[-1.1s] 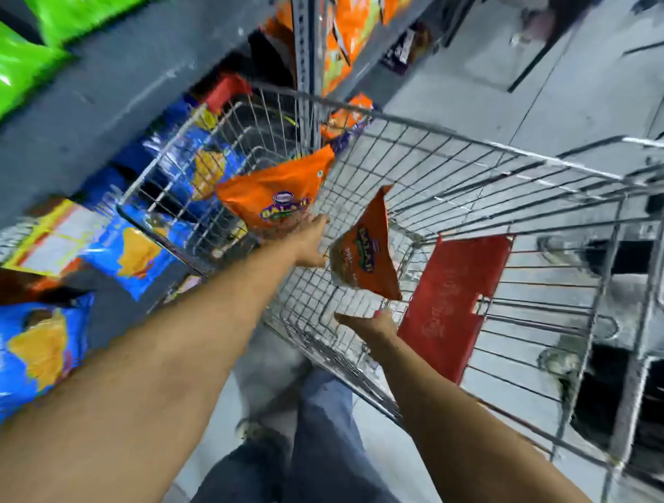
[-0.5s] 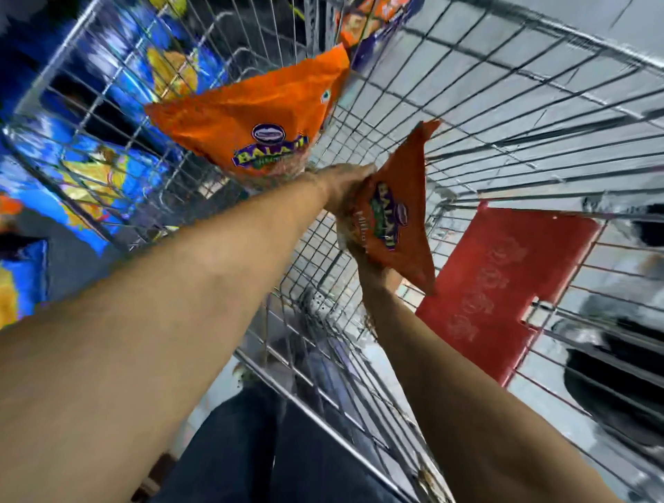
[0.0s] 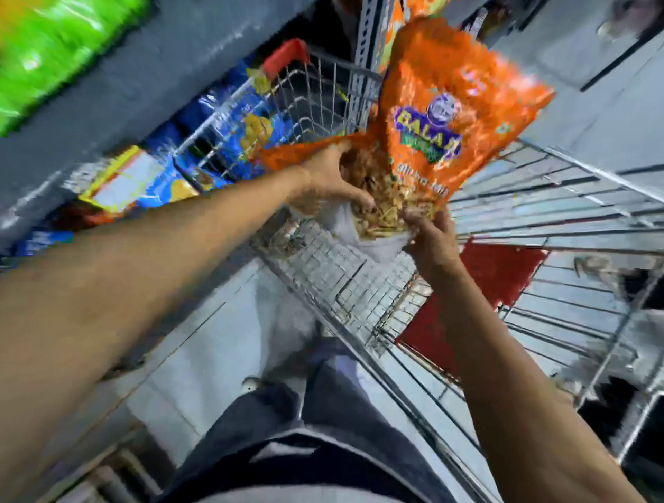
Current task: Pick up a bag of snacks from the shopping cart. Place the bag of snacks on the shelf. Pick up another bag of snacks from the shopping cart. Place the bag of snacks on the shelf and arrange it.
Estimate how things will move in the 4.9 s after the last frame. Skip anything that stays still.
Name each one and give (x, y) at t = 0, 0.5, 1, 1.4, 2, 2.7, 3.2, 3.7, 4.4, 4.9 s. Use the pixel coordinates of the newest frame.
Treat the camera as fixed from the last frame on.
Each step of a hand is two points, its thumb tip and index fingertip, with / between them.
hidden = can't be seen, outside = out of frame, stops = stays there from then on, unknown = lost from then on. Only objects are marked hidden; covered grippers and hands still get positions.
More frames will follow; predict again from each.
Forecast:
orange Balaji Tikha Mitha Mix bag: (299, 158) (299, 158) (299, 158) (299, 158) (299, 158) (299, 158) (299, 158) (332, 145) hidden hidden
left hand: (371, 203)/(362, 157) (109, 63)/outside unknown
right hand: (400, 218)/(410, 201) (225, 44)/outside unknown

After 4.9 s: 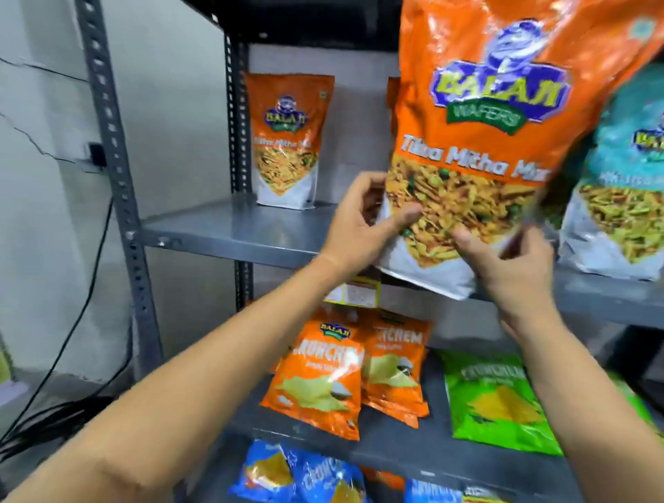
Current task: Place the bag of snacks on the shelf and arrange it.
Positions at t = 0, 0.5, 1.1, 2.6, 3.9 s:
orange Balaji Tikha Mitha Mix bag: (489, 167) (489, 167) (489, 167) (490, 156) (436, 152)
orange Balaji Tikha Mitha Mix bag: (490, 130) (305, 135) (293, 133) (242, 129) (242, 129)
left hand: (412, 212)/(399, 191) (285, 181)/(275, 169) (267, 189)/(257, 164) (418, 220)/(402, 209) (409, 218)/(394, 191)
right hand: (462, 228)/(478, 212) (299, 185)/(321, 180) (312, 200)/(325, 181) (493, 217)/(519, 230) (450, 215)/(470, 198)

